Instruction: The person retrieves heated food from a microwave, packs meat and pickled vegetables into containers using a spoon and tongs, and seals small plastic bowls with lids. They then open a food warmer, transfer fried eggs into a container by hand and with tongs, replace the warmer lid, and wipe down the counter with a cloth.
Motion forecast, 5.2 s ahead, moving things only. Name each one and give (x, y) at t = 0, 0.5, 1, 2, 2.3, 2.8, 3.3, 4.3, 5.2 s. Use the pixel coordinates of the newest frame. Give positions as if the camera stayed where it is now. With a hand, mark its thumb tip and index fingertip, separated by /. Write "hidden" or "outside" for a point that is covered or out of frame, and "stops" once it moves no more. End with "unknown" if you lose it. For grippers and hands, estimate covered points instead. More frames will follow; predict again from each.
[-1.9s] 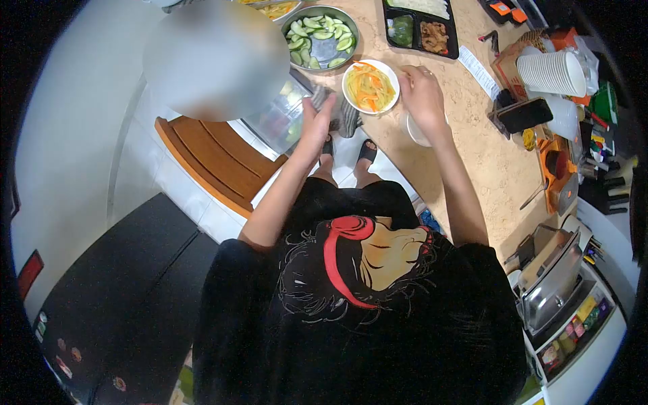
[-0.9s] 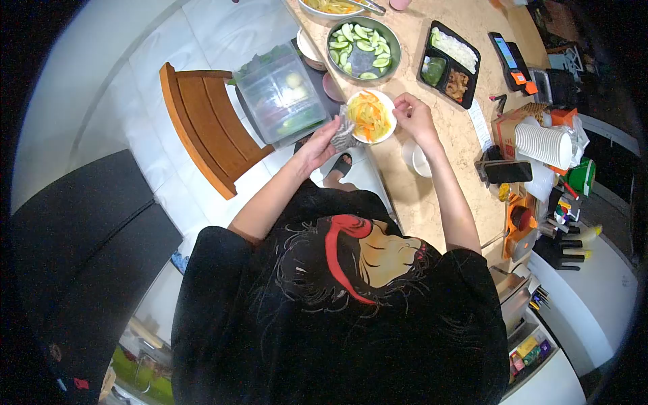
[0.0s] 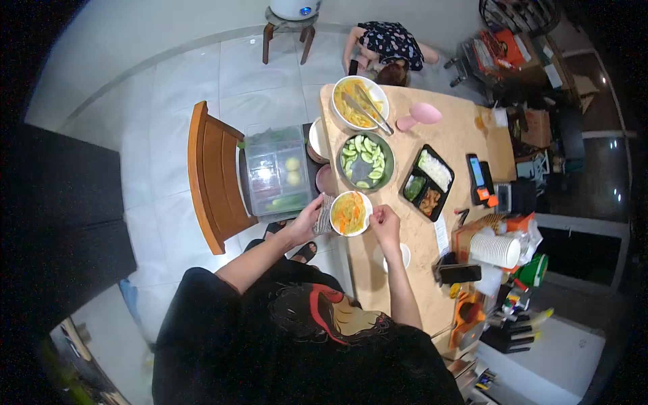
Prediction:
grey striped cloth: (324, 215) (335, 208) (334, 208) (387, 245) (393, 241) (389, 235) (384, 228) (395, 232) (389, 227)
small white ceramic bowl: (350, 214) (354, 211) (354, 212) (406, 252) (411, 247) (407, 241) (401, 237) (409, 243) (403, 238)
metal tongs: (368, 110) (368, 110) (364, 107) (409, 262) (415, 250) (418, 257) (412, 260) stops
left hand: (321, 198)/(338, 206) (338, 217)/(336, 205) (339, 219)/(341, 209) (393, 255)/(392, 238) (400, 252)/(398, 235) (397, 245)/(394, 228) (392, 240)/(389, 221) (400, 243)/(400, 225) (394, 238)/(394, 222)
right hand: (372, 216)/(372, 213) (384, 197)/(391, 192) (371, 120)/(379, 104) (417, 286)/(424, 269) (422, 275)/(427, 263) (423, 282)/(430, 272) (419, 284)/(424, 276) (417, 290)/(429, 280) (418, 284)/(424, 276)

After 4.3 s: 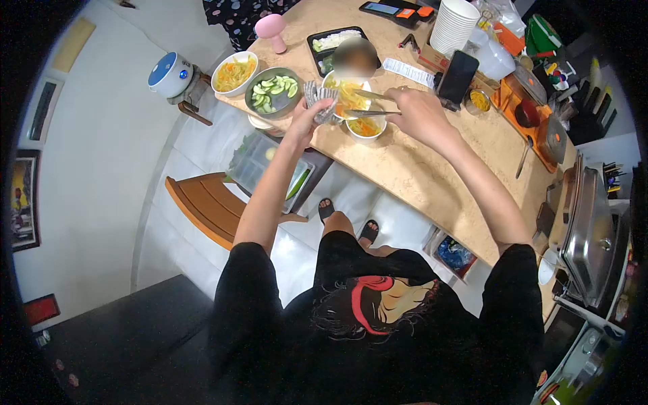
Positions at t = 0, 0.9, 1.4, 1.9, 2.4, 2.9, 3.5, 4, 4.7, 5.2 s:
grey striped cloth: (321, 100) (313, 103) (312, 105) (316, 98) (325, 93) (327, 96) (316, 91) (316, 92) (324, 87) (331, 89)
metal tongs: (373, 104) (375, 106) (374, 120) (357, 91) (371, 95) (365, 107) (375, 120) (368, 82) (371, 86) (371, 100)
left hand: (330, 102)/(325, 94) (322, 104)/(317, 96) (321, 105)/(315, 98) (321, 97)/(322, 94) (332, 94)/(331, 90) (334, 98)/(331, 92) (323, 92)/(320, 86) (319, 87)/(325, 87) (330, 88)/(331, 84) (338, 91)/(336, 84)
right hand: (392, 116)/(391, 97) (392, 112)/(391, 102) (392, 124)/(390, 113) (379, 100)/(373, 82) (392, 104)/(395, 95) (379, 117)/(382, 106) (388, 130)/(391, 120) (385, 97)/(387, 86) (391, 94)/(386, 83) (390, 100)/(387, 92)

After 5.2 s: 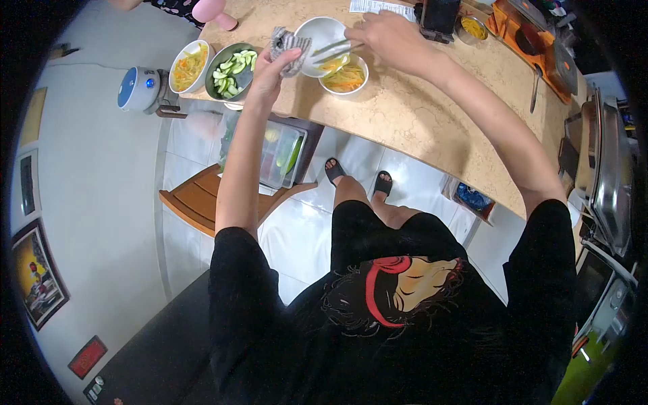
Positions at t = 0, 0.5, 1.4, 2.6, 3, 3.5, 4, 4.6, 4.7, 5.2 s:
grey striped cloth: (289, 51) (293, 48) (268, 111) (266, 100) (269, 107) (265, 113) (241, 166) (290, 121) (284, 138) (283, 133)
small white ceramic bowl: (322, 47) (321, 46) (276, 87) (282, 75) stops
metal tongs: (337, 50) (344, 58) (359, 63) (340, 66) (353, 81) (279, 25) (193, 66) stops
white paper receipt: (382, 8) (382, 8) (382, 8) (382, 8) (382, 8) (382, 8) (382, 8) (382, 8) (382, 8) (367, 6)
left hand: (296, 50)/(293, 43) (303, 50)/(292, 38) (258, 102)/(265, 99) (249, 89)/(256, 87) (256, 95)/(258, 93) (254, 114)/(257, 109) (230, 169)/(231, 161) (269, 122)/(275, 117) (263, 133)/(270, 130) (267, 126)/(280, 119)
right hand: (362, 44)/(355, 35) (378, 61)/(369, 47) (389, 57)/(382, 47) (342, 93)/(353, 71) (357, 98)/(371, 80) (283, 43)/(282, 38) (210, 54)/(214, 35) (296, 46)/(297, 47) (323, 34)/(324, 33) (377, 10)/(375, 3)

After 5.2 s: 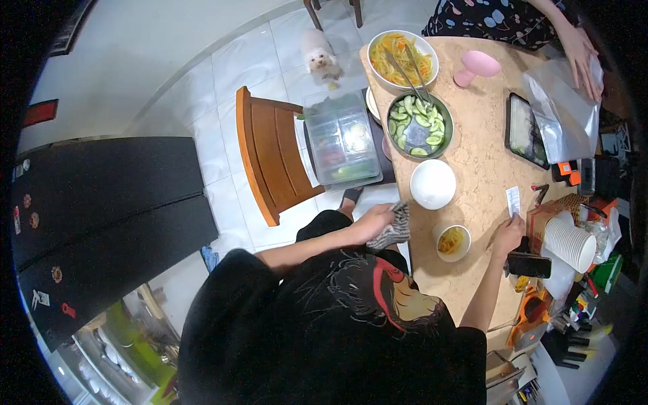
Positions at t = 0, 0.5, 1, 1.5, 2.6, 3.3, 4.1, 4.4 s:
grey striped cloth: (392, 227) (379, 225) (501, 279) (493, 273) (483, 258) stops
clear round plastic lid: hidden hidden hidden hidden (567, 230) (582, 226) (458, 253) (451, 243)
white paper receipt: (513, 202) (479, 103) (486, 116) (486, 116) (486, 116) hidden hidden hidden
left hand: (393, 216)/(402, 216) (381, 215)/(387, 212) (503, 287)/(521, 278) (584, 215)/(586, 213) (570, 227)/(571, 222) (585, 226)/(585, 217) (442, 276)/(458, 272) (451, 240)/(454, 226)
right hand: (512, 218)/(518, 213) (480, 123)/(480, 125) (514, 302)/(515, 278) (487, 288)/(502, 286) (476, 285)/(487, 281) (482, 286)/(490, 282) (463, 254)/(467, 248) (463, 247)/(472, 238)

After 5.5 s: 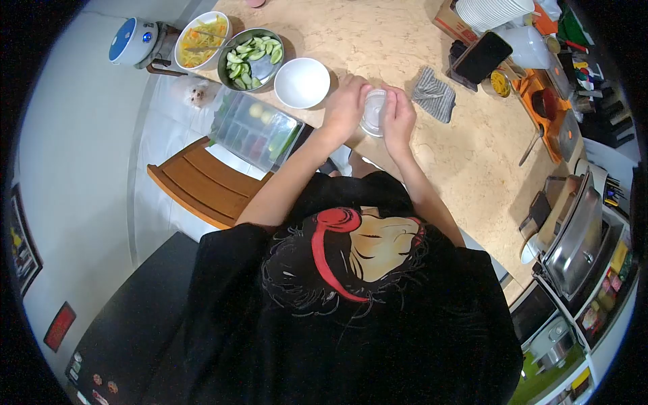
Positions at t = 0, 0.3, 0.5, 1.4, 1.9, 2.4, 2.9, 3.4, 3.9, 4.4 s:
white paper cup: (375, 112) (378, 113) (377, 114) (374, 114) (377, 143) (394, 156) stops
clear round plastic lid: (375, 112) (379, 113) (378, 113) (377, 112) (381, 142) (399, 154) stops
left hand: (369, 90)/(366, 87) (377, 92)/(368, 89) (376, 90)/(367, 89) (374, 97)/(372, 95) (380, 125)/(382, 120) (394, 139)/(395, 137) (388, 142)/(391, 139) (395, 142)/(394, 142) (395, 143)/(395, 141) (385, 145)/(378, 144)
right hand: (387, 95)/(385, 89) (388, 92)/(386, 94) (388, 92)/(387, 96) (387, 89)/(386, 94) (393, 123)/(395, 124) (410, 146)/(409, 142) (406, 146)/(403, 136) (404, 144)/(402, 139) (407, 143)/(402, 139) (413, 149)/(412, 153)

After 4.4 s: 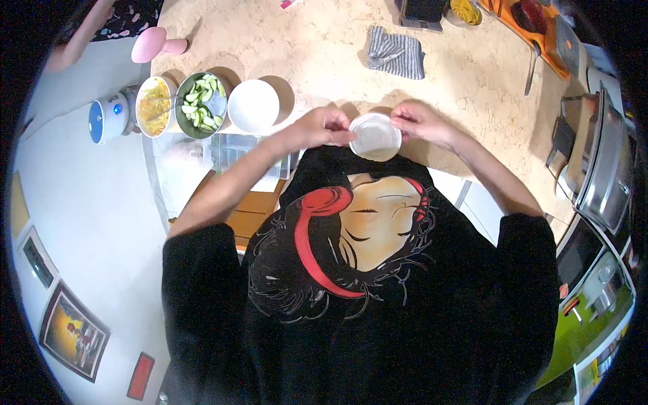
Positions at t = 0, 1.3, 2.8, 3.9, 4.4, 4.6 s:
white paper cup: (375, 137) (373, 141) (363, 103) (275, 66) (207, 2) (204, 2)
clear round plastic lid: (375, 136) (373, 140) (363, 102) (274, 61) outside (202, 0)
left hand: (355, 135)/(350, 134) (352, 124)/(354, 127) (347, 119)/(338, 82) (252, 212)/(241, 204) unknown
right hand: (388, 125)/(392, 129) (361, 107)/(358, 118) (377, 108)/(389, 80) (274, 74)/(256, 37) (187, 19)/(188, 10) (187, 18)/(188, 13)

